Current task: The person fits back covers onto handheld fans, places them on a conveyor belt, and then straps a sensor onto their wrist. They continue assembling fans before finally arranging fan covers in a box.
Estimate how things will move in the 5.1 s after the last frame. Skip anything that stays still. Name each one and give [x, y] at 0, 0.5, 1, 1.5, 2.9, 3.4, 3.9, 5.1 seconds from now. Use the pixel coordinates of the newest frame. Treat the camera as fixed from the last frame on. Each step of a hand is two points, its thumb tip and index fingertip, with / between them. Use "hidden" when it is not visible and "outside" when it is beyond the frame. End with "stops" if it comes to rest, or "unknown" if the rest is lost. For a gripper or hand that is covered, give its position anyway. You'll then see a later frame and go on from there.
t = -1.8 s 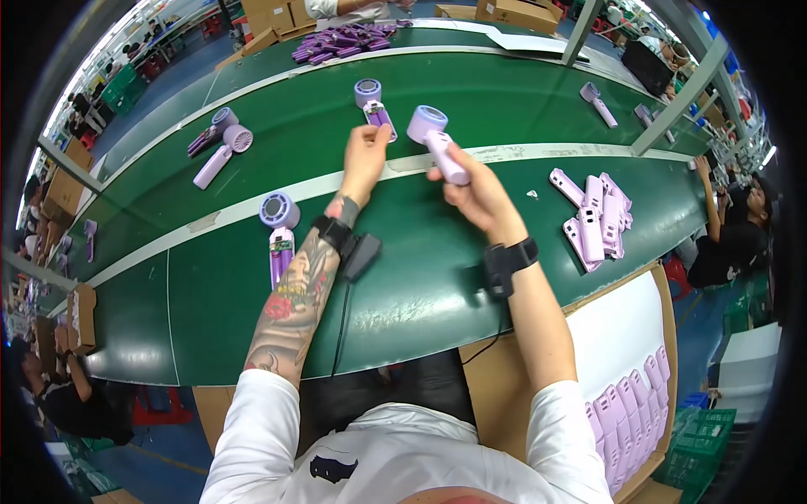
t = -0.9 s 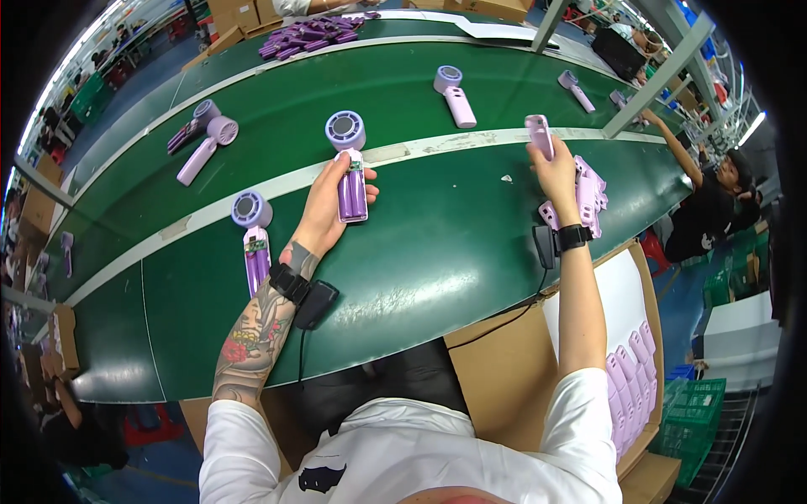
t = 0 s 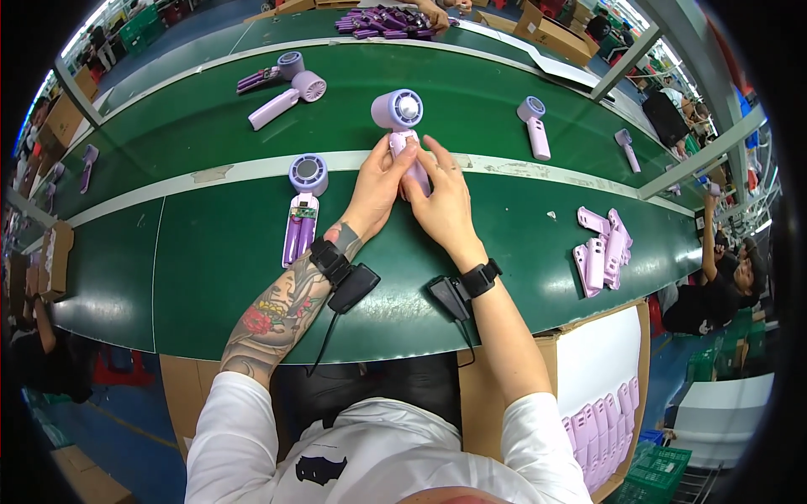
lilac handheld fan: [405, 141] [416, 141] [472, 141] [567, 136] stops
lilac handheld fan: [304, 208] [304, 208] [304, 208] [321, 198] [457, 139] [464, 143] [457, 136] [518, 124]
lilac handheld fan: [288, 100] [288, 100] [288, 100] [288, 100] [288, 100] [288, 100] [288, 100] [438, 108]
pink fan back cover: [411, 164] [431, 159] [485, 160] [571, 146] stops
pink fan back cover: hidden hidden hidden hidden [479, 158] [469, 160] [468, 153] [521, 135]
left hand: [408, 146]/[415, 137] [445, 161]/[431, 142] [368, 108]/[342, 98] [369, 190]/[346, 168] [464, 141]/[429, 110] [472, 152]/[443, 108] [488, 167]/[479, 147] [427, 112]/[424, 125]
right hand: [407, 178]/[419, 140] [427, 176]/[436, 137] [500, 154]/[474, 147] [600, 205]/[599, 185] [474, 165]/[490, 140] [465, 168]/[478, 147] [471, 171]/[476, 142] [539, 179]/[545, 163]

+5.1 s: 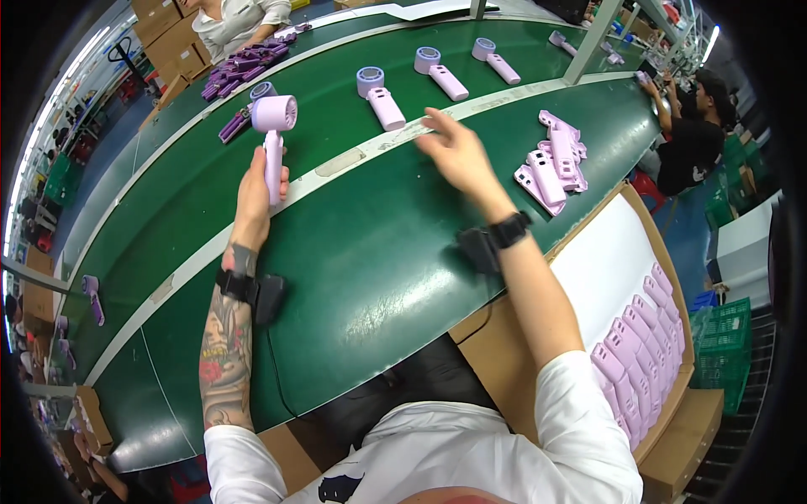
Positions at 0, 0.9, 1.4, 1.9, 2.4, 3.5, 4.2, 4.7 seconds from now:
lilac handheld fan: [272, 145] [210, 223] [203, 225] [235, 192] [298, 161] [343, 103] stops
lilac handheld fan: [245, 113] [245, 113] [245, 113] [245, 113] [245, 113] [300, 111] [248, 195] [265, 187]
pink fan back cover: hidden [260, 207] [236, 223] [260, 200] [312, 177] [352, 111] stops
pink fan back cover: hidden [539, 196] [539, 196] [539, 196] [539, 196] [480, 191] [273, 199] [282, 202]
left hand: [275, 149]/[286, 158] [253, 186]/[274, 176] [257, 190]/[271, 174] [281, 182]/[278, 161] [289, 161]/[288, 153] [312, 140]/[306, 133] [216, 217]/[233, 198] [245, 213]/[254, 195]
right hand: [427, 140]/[429, 117] [302, 209]/[301, 175] [276, 221]/[263, 187] [289, 210]/[283, 159] [324, 174]/[312, 160] [477, 205]/[470, 167] [249, 226]/[244, 194] [253, 239]/[251, 191]

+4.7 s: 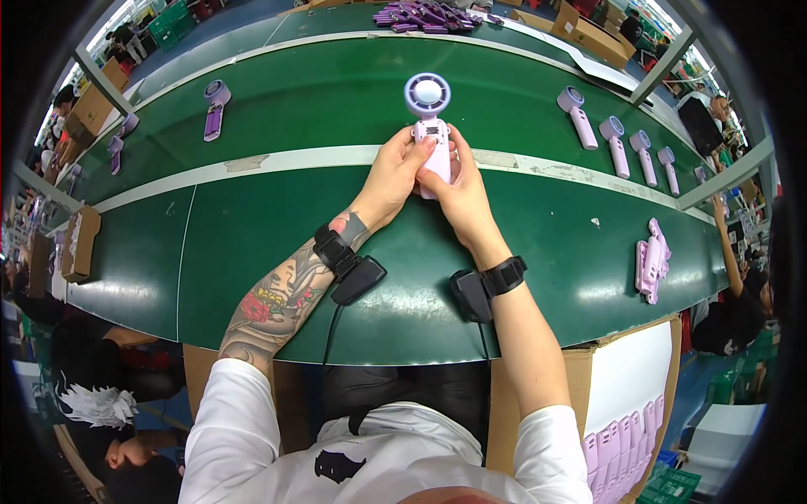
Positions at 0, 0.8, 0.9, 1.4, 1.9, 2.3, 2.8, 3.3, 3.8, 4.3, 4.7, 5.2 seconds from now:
lilac handheld fan: [431, 134] [436, 137] [448, 106] [544, 109] stops
lilac handheld fan: [216, 108] [216, 108] [216, 108] [216, 108] [216, 108] [281, 87] [443, 120] [428, 150] [420, 142] [442, 148] [431, 149] [467, 148]
pink fan back cover: [434, 156] [441, 151] [452, 118] [552, 121] stops
pink fan back cover: hidden hidden hidden hidden hidden [647, 242] [583, 177] [485, 143] [448, 153] [441, 172] [438, 166] [473, 162]
left hand: [436, 141]/[444, 132] [407, 127]/[419, 140] [408, 126]/[417, 138] [401, 132]/[409, 141] [325, 100]/[314, 89] [284, 101]/[272, 101] [424, 108]/[440, 122] [431, 142]/[439, 146] [402, 134]/[424, 131] [439, 151]/[446, 143] [462, 180]/[445, 153] [425, 156]/[430, 161]
right hand: [424, 167]/[443, 127] [440, 168]/[428, 167] [454, 153]/[450, 151] [334, 258]/[335, 225] [506, 187]/[512, 168] [652, 243]/[665, 238] [610, 184]/[600, 165] [486, 147]/[481, 139] [451, 172]/[455, 137] [428, 183]/[447, 138] [439, 189]/[441, 147] [478, 163]/[458, 155]

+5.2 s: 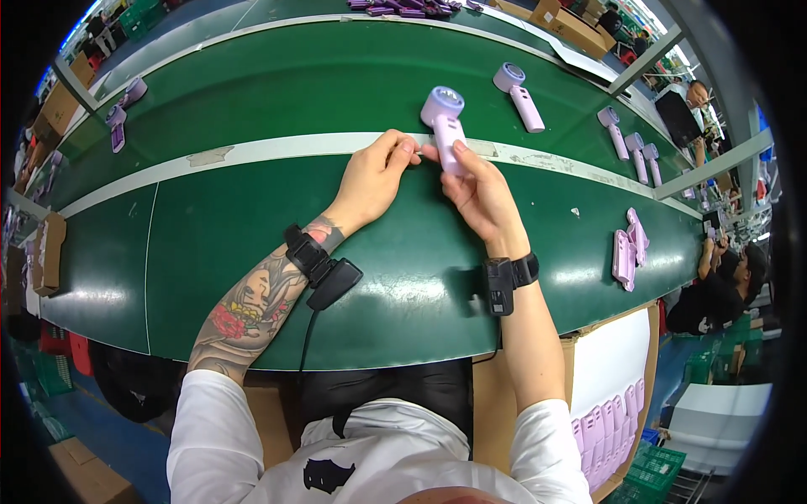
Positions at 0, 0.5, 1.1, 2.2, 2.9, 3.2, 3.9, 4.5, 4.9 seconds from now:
lilac handheld fan: [446, 131] [478, 91] stops
pink fan back cover: [451, 146] [481, 104] stops
bunch of pink fan covers: [607, 416] [607, 416] [607, 416] [592, 400] [599, 392] [599, 393] [596, 390] [609, 353] [587, 240]
left hand: [409, 140]/[412, 146] [413, 146]/[422, 156] [426, 152]/[431, 163] [574, 291]/[568, 291] [561, 422]/[595, 416] [566, 416]/[597, 412] [582, 398]/[625, 385] [600, 359]/[644, 355] [575, 255]/[622, 231]
right hand: [469, 150]/[445, 140] [573, 245]/[567, 224] outside [624, 389]/[637, 370] [616, 383]/[629, 363] [616, 389]/[625, 370] [614, 381]/[604, 379] [630, 351]/[620, 336] [597, 230]/[597, 218]

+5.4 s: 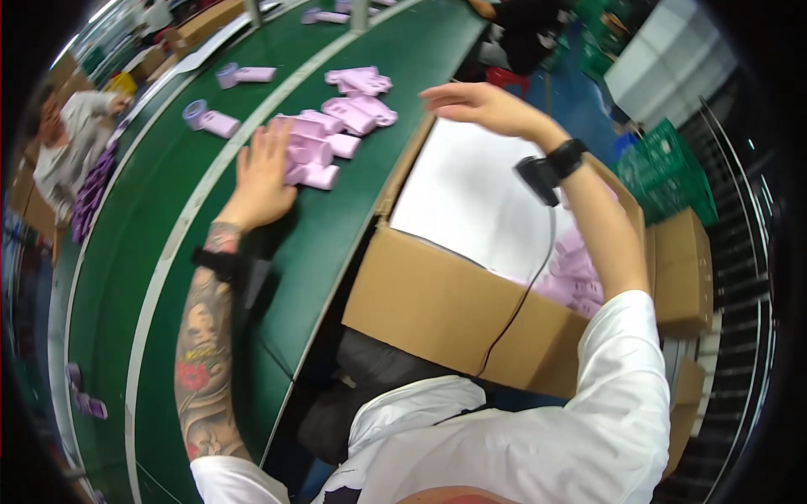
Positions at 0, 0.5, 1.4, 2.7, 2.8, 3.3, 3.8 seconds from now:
bunch of pink fan covers: [574, 255] [570, 232] [569, 240] [571, 260] [571, 260] [575, 266] [577, 242]
left hand: [283, 182]/[289, 121] [507, 230]/[524, 195] [554, 295]/[568, 262] [562, 297]/[578, 274] [565, 298]/[580, 275] [576, 306]/[589, 290] [580, 284]/[585, 266]
right hand: [448, 113]/[431, 96] [578, 212]/[573, 163] [564, 218]/[562, 180] [575, 258]/[562, 240] [575, 261]/[560, 246] [576, 268]/[559, 254] [575, 225]/[566, 216]

